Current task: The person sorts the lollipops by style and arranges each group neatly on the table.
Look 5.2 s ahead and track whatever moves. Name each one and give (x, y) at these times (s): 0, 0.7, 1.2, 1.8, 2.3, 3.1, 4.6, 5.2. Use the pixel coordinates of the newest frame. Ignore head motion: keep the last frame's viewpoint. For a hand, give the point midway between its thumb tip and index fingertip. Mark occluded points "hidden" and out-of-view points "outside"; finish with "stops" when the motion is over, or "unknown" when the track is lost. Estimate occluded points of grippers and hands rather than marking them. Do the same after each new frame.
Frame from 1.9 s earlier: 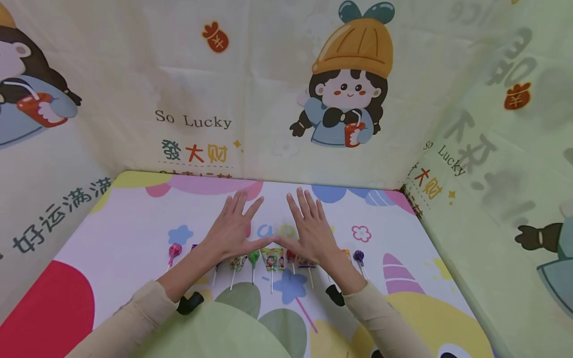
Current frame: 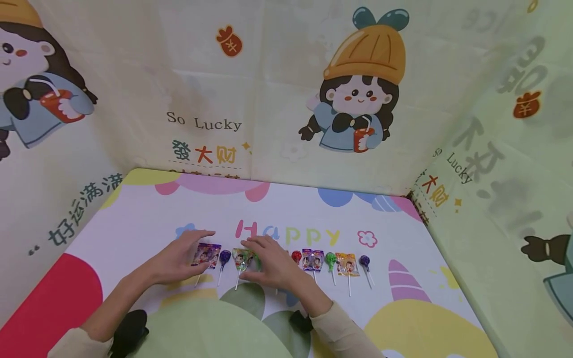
purple flat-wrapped lollipop: (208, 256) (208, 256) (209, 256) (209, 254) (209, 253) (210, 244) (227, 213) (227, 212)
left hand: (209, 253) (202, 259) (206, 262) (206, 262) (207, 259) (208, 249) (225, 217) (225, 216)

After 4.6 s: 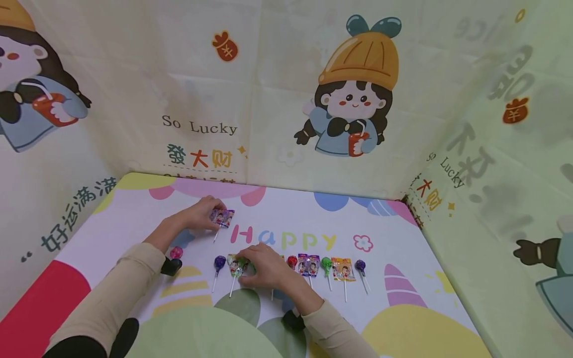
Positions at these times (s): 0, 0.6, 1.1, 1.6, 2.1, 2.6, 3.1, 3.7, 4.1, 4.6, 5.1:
green flat-wrapped lollipop: (237, 265) (237, 265) (237, 264) (238, 262) (238, 258) (239, 246) (242, 234) (247, 231) (247, 231) (247, 230) (245, 223)
right hand: (235, 272) (235, 272) (236, 271) (236, 269) (236, 266) (237, 252) (238, 235) (240, 232) (242, 235) (242, 233) (241, 226)

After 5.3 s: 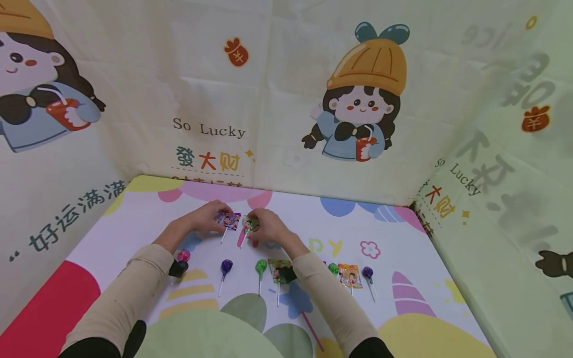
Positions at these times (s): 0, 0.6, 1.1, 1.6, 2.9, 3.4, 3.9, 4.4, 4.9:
right hand: (246, 227) (244, 227) (246, 225) (252, 223) (261, 246) (268, 252) (274, 259) (279, 265) (280, 274)

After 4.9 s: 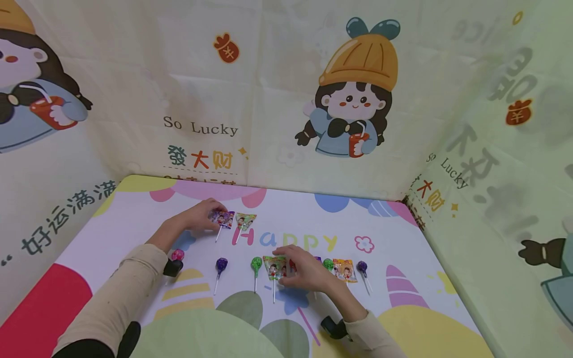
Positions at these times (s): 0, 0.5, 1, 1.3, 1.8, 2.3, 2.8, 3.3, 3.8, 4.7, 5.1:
green flat-wrapped lollipop: (275, 266) (275, 267) (275, 266) (274, 267) (275, 265) (274, 263) (275, 262) (276, 261) (277, 254) (272, 231) (271, 225)
right hand: (275, 270) (273, 273) (273, 271) (272, 272) (272, 271) (271, 269) (272, 269) (273, 267) (273, 259) (268, 236) (266, 230)

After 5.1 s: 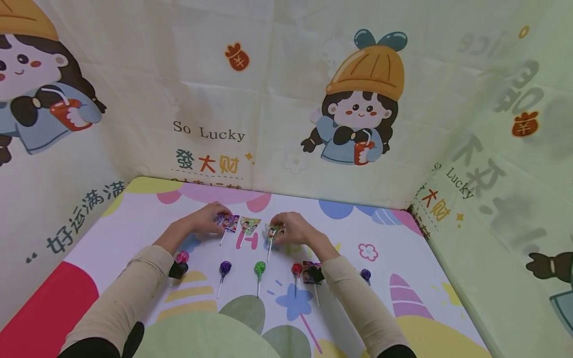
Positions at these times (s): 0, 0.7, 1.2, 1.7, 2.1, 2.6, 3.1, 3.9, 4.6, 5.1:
right hand: (271, 235) (269, 229) (269, 230) (267, 231) (270, 230) (270, 234) (273, 241) (284, 256) (296, 264) (305, 268)

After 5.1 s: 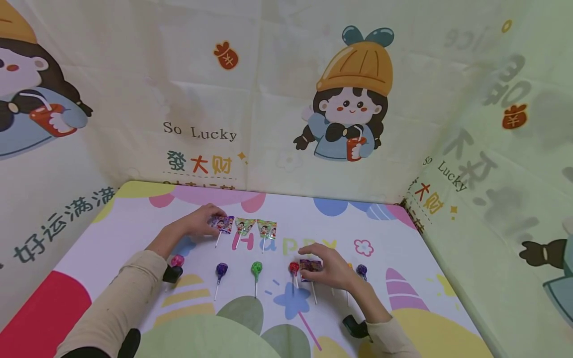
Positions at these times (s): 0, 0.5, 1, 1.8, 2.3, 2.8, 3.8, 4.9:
purple flat-wrapped lollipop: (310, 270) (310, 269) (310, 270) (310, 271) (309, 268) (309, 268) (305, 254) (297, 243)
right hand: (300, 266) (307, 270) (310, 274) (310, 276) (309, 274) (309, 274) (305, 259) (297, 248)

